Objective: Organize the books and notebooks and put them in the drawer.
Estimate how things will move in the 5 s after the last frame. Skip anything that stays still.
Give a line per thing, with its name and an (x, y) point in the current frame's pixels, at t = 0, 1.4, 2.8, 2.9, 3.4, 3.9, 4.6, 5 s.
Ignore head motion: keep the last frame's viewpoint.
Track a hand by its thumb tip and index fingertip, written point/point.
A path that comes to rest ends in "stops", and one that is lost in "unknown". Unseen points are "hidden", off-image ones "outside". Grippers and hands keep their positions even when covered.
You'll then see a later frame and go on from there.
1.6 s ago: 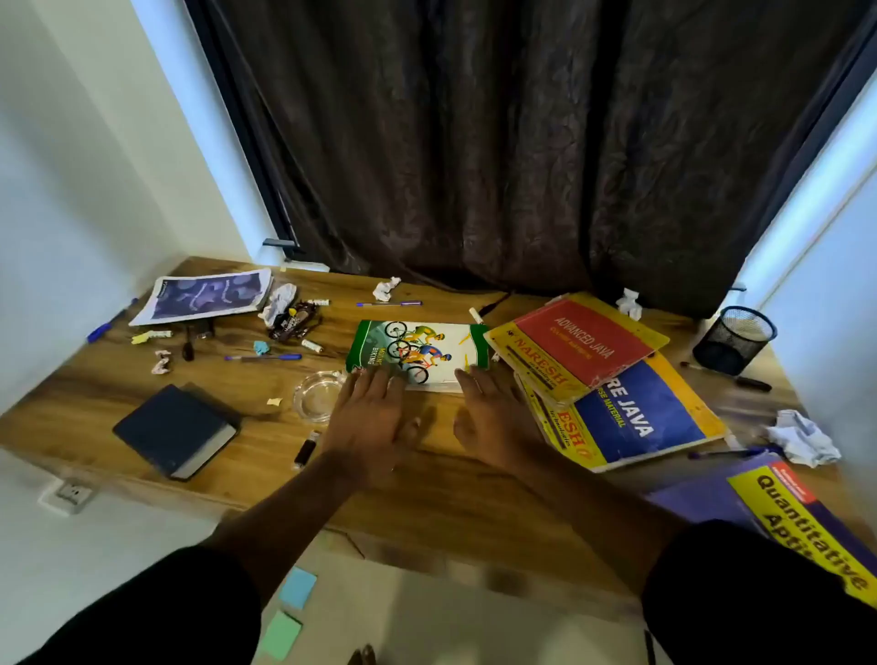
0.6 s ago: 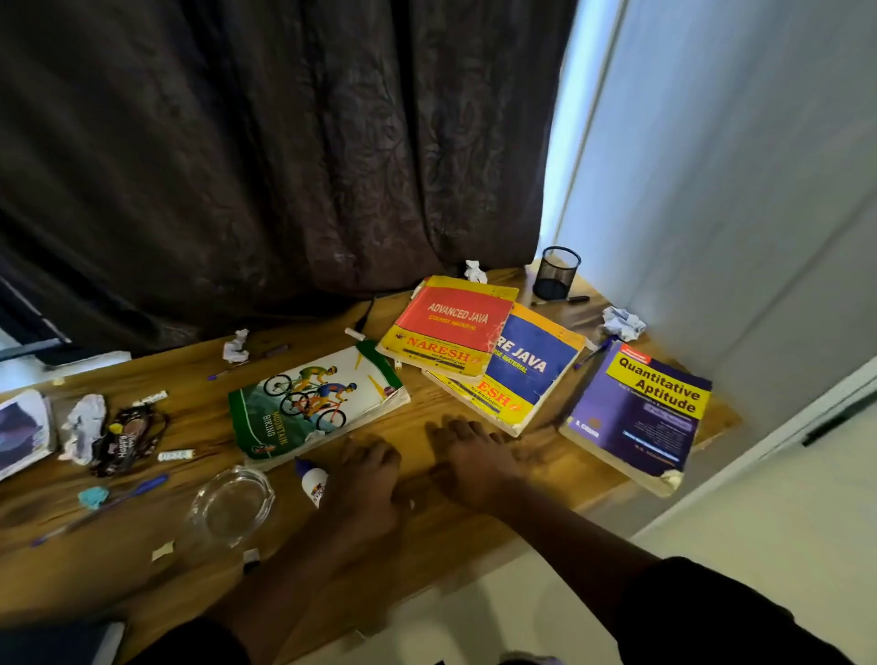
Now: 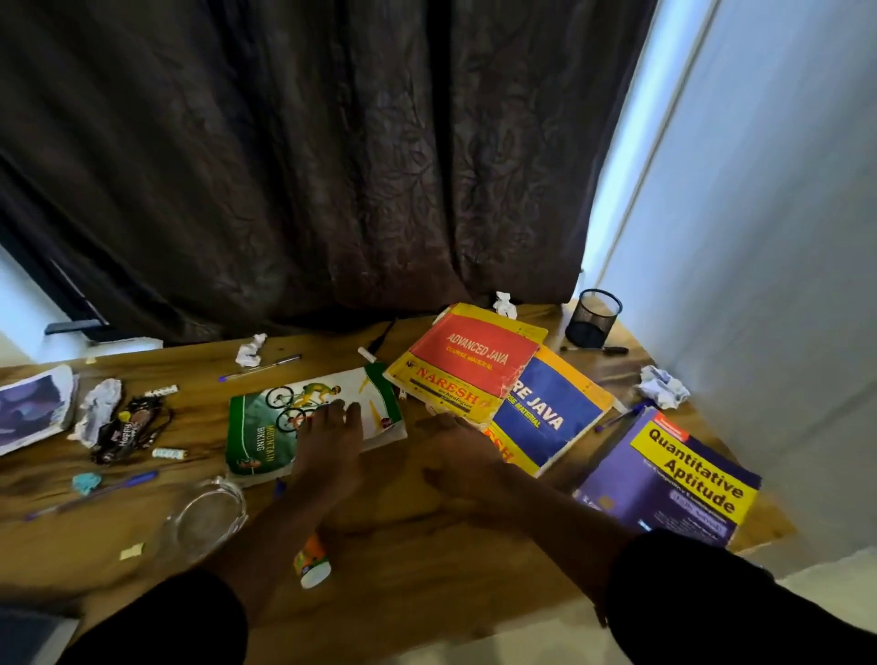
green mountain biking notebook: (315, 418) (300, 310) (360, 425) (379, 457) (404, 527) outside stops
left hand: (341, 473)/(346, 415) (225, 242)/(211, 247) (271, 399)/(303, 423) (306, 419)/(318, 439) (360, 474)/(347, 475) (243, 503)/(230, 499) (35, 582)/outside (40, 583)/outside
right hand: (429, 473)/(420, 430) (354, 355)/(391, 352) (406, 437)/(390, 396) (419, 461)/(404, 421) (438, 510)/(448, 484) (336, 478)/(356, 459) outside outside/(5, 462)

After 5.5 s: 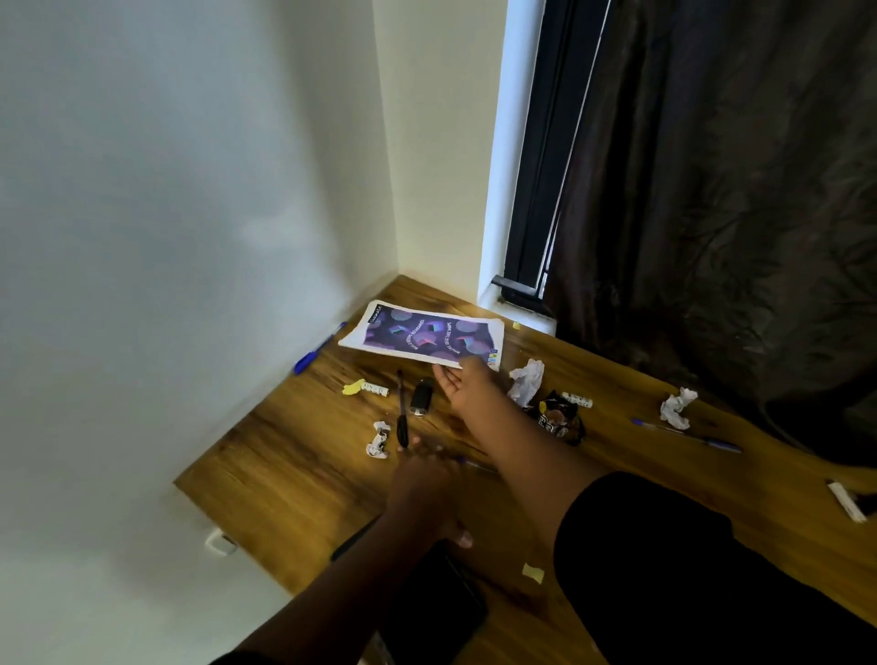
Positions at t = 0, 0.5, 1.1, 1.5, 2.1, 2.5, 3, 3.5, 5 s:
purple patterned notebook with white border: (428, 335) (512, 312) outside outside outside outside stops
left hand: (462, 540)/(446, 452) (476, 508)/(448, 477) (810, 630)/(827, 647) outside outside outside outside outside outside
right hand: (456, 361)/(449, 357) (551, 372)/(550, 357) outside outside outside outside outside outside outside

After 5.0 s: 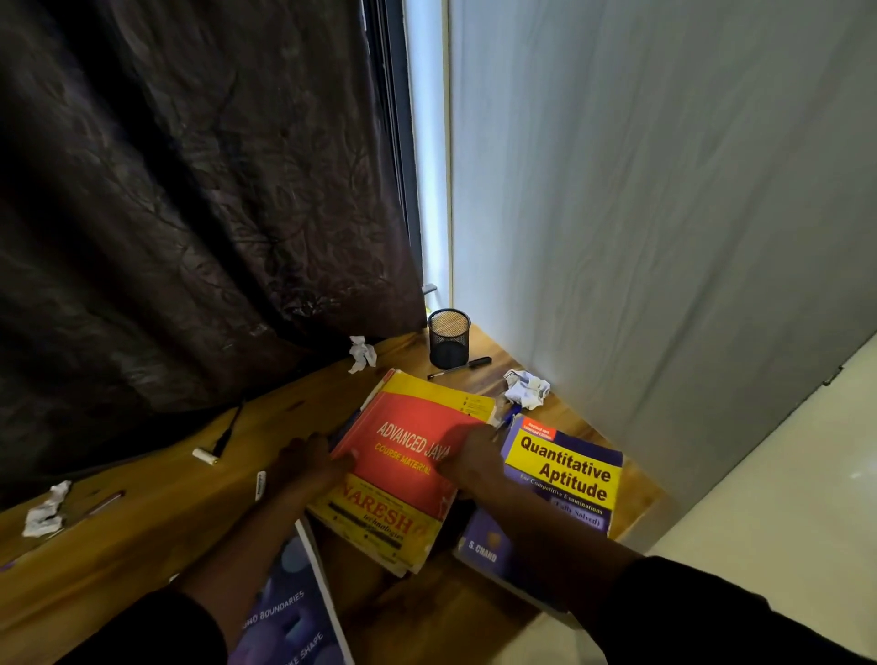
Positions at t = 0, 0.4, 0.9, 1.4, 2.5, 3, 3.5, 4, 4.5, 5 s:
red and yellow Advanced Java book: (404, 459) (404, 459) (381, 488) (365, 517) (364, 513) (364, 512) (365, 515) (384, 519) (370, 586) (365, 584)
blue and yellow Core Java book: (377, 551) (373, 551) (389, 580) (407, 606) (301, 579) (299, 579) (297, 577) (439, 614) (506, 646) (506, 641)
purple Quantitative Aptitude book: (548, 500) (548, 500) (548, 500) (548, 500) (551, 501) (551, 498) (553, 473) (501, 430) (445, 526) (437, 539)
left hand: (357, 451)/(325, 443) (363, 448)/(341, 406) (335, 509)/(328, 482) (333, 575)/(324, 553) (363, 580)/(307, 553) (359, 584)/(304, 556) (358, 588)/(317, 550) (373, 585)/(319, 543) (430, 637)/(381, 589) (436, 593)/(390, 588)
right hand: (434, 454)/(466, 438) (437, 447)/(466, 434) (414, 477)/(417, 449) (468, 501)/(456, 482) (535, 557)/(600, 528) (571, 536)/(583, 537) (586, 513)/(588, 500) (561, 457)/(544, 452) (498, 514)/(487, 509) (470, 538)/(467, 521)

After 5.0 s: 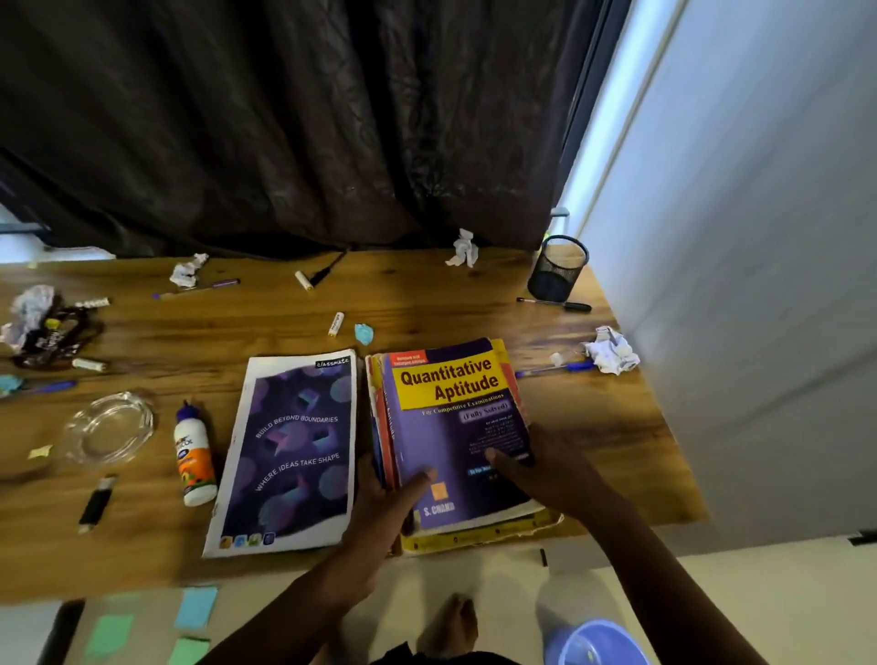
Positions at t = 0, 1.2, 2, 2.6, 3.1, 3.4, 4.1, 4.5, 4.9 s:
red and yellow Advanced Java book: (385, 439) (374, 424) (389, 414) stops
blue and yellow Core Java book: (480, 544) (469, 544) (480, 530) (522, 515) stops
purple Quantitative Aptitude book: (459, 436) (453, 435) (467, 429) (470, 419) stops
left hand: (438, 474)/(403, 452) (438, 447)/(391, 431) (442, 444)/(416, 433) (289, 494)/(258, 454) (299, 488)/(265, 442) (294, 490)/(273, 445) outside outside outside
right hand: (488, 450)/(492, 436) (481, 423)/(499, 413) (491, 419)/(524, 407) (325, 475)/(324, 430) (321, 473)/(325, 423) (304, 474)/(324, 421) outside outside outside

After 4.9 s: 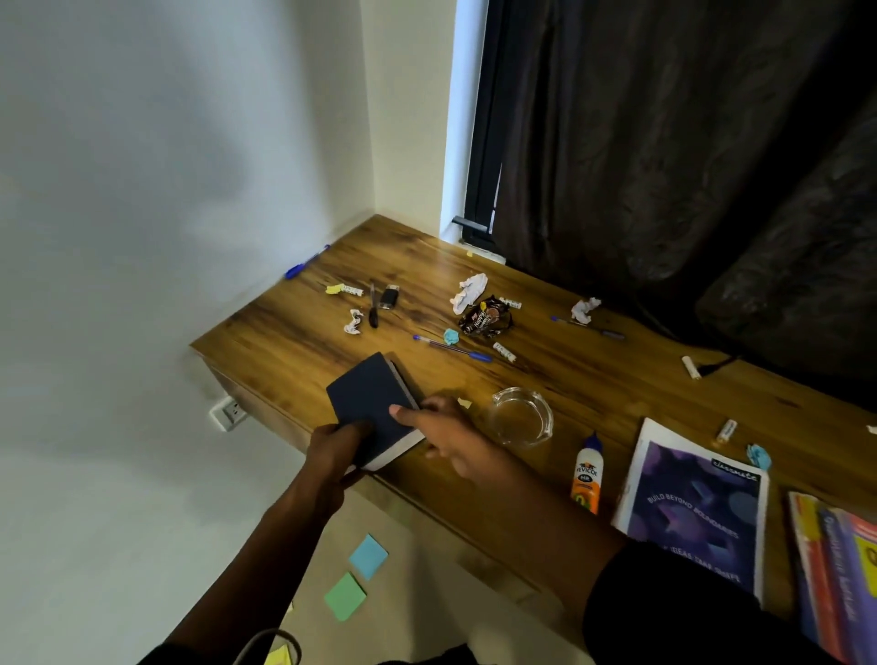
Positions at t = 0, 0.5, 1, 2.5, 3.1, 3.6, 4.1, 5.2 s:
small dark blue book: (375, 409) (560, 403) (873, 563) outside stops
left hand: (370, 429)/(366, 429) (522, 457)/(536, 461) (752, 612)/(763, 557) outside outside outside outside outside
right hand: (394, 405)/(419, 401) (606, 419)/(597, 426) outside outside outside outside outside outside

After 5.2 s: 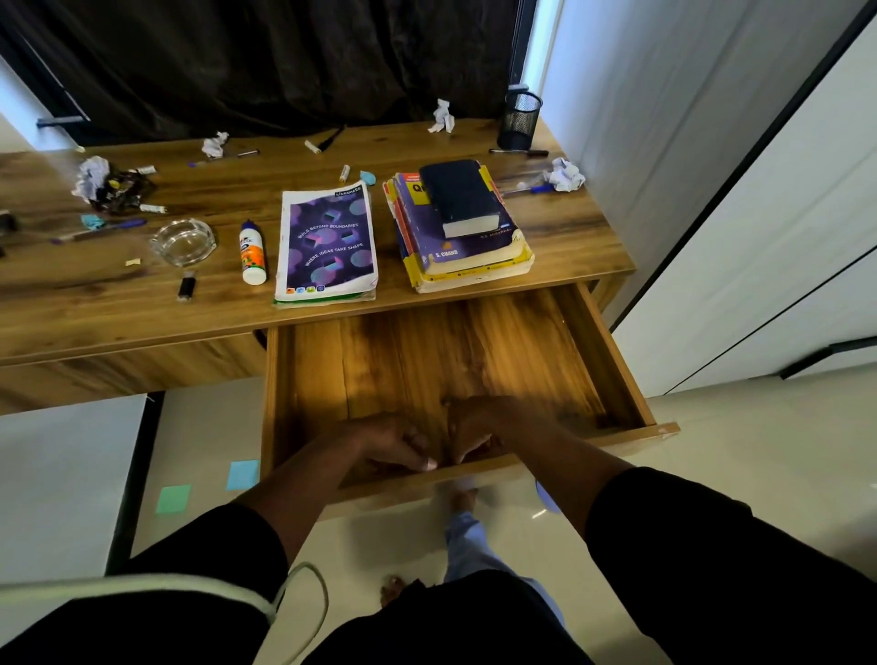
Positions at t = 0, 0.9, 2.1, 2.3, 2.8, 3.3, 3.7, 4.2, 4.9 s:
red and yellow Advanced Java book: (404, 236) (404, 236) (401, 223) (404, 229) (402, 270) (404, 276) (403, 292) (419, 388) (472, 406)
blue and yellow Core Java book: (474, 280) (474, 280) (472, 283) (476, 299) (490, 347) (486, 350) (499, 373) (524, 479) (555, 499)
purple Quantitative Aptitude book: (459, 230) (459, 230) (459, 241) (462, 254) (470, 297) (472, 301) (478, 319) (493, 410) (540, 432)
small dark blue book: (459, 196) (459, 196) (457, 197) (462, 212) (468, 253) (469, 254) (473, 281) (498, 385) (544, 402)
wooden desk drawer: (445, 398) (443, 419) (487, 395) stops
left hand: (438, 469)/(427, 461) (427, 524)/(419, 521) (443, 215)/(421, 229) (447, 232)/(431, 241) (461, 257)/(425, 284) (452, 258)/(429, 263) (456, 296)/(428, 281) (486, 405)/(455, 385) (528, 414)/(489, 395)
right hand: (456, 461)/(458, 423) (460, 512)/(471, 508) (483, 197)/(507, 226) (488, 210)/(506, 240) (498, 245)/(523, 270) (492, 246)/(505, 257) (499, 281)/(521, 255) (526, 396)/(515, 364) (565, 414)/(553, 400)

